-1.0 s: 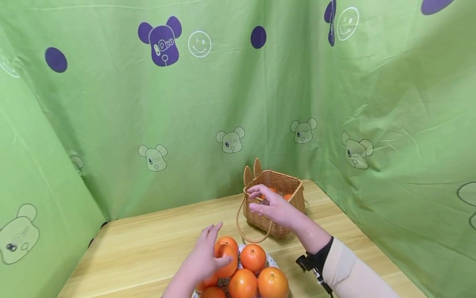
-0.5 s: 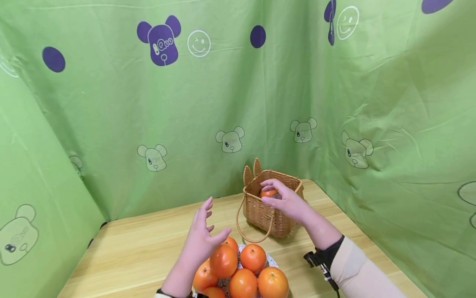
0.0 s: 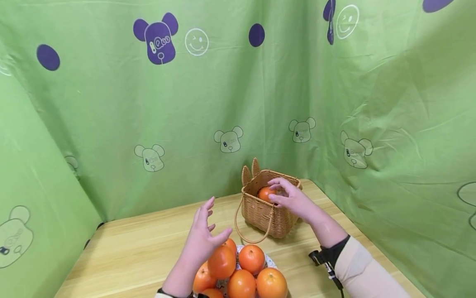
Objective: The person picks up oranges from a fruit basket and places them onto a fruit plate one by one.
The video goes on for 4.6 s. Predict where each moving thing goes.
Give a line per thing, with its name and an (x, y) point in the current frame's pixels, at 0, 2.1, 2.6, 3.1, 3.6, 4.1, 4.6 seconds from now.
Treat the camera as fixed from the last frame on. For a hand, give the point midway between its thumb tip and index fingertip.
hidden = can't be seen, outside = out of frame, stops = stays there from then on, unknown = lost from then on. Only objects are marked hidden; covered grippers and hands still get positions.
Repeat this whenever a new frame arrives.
orange: hidden hidden hidden hidden hidden (263, 190) (251, 188)
left hand: (224, 213) (223, 224) (221, 225) (219, 226) (219, 223) stops

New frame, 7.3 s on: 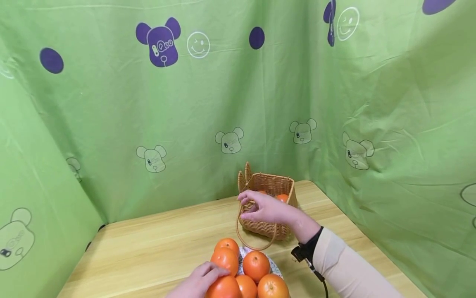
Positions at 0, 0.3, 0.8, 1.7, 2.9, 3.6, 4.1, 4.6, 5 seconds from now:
orange: (282, 199) (282, 199) (282, 199) hidden hidden hidden hidden (272, 200) (269, 190)
left hand: (230, 287) (228, 283) (218, 243) (210, 216) (212, 224) stops
right hand: (241, 208) (242, 210) (243, 209) (253, 192) unknown

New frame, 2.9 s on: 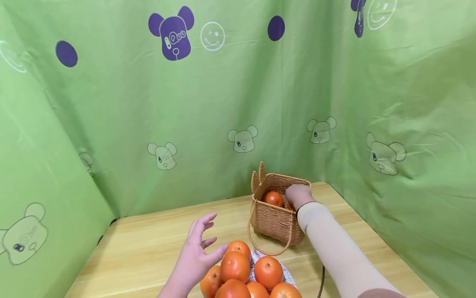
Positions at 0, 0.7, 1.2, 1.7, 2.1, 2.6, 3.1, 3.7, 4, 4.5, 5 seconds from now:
orange: hidden hidden hidden (287, 203) (284, 193) (264, 200) (241, 234) (242, 239) (246, 244) (260, 257) (268, 269)
left hand: (225, 229) (222, 230) (221, 231) (222, 230) (224, 229) (230, 228) (243, 231) (246, 236) (250, 242) (266, 258) (272, 268)

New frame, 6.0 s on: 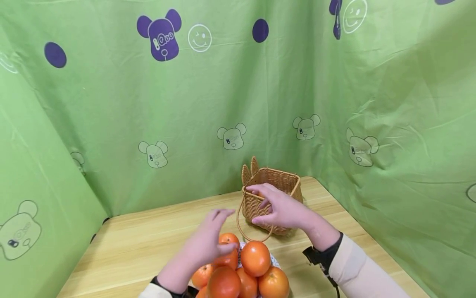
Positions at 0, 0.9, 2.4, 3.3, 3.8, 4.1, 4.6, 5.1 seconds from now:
orange: (262, 192) (262, 192) (261, 190) (268, 194) (268, 195) (269, 196) (260, 177) (254, 222)
left hand: (238, 226) (216, 211) (203, 221) (201, 222) (203, 221) (203, 221) (207, 223) (209, 226)
right hand: (251, 204) (256, 197) (265, 194) (270, 191) (275, 200) (270, 197) (262, 177) (256, 224)

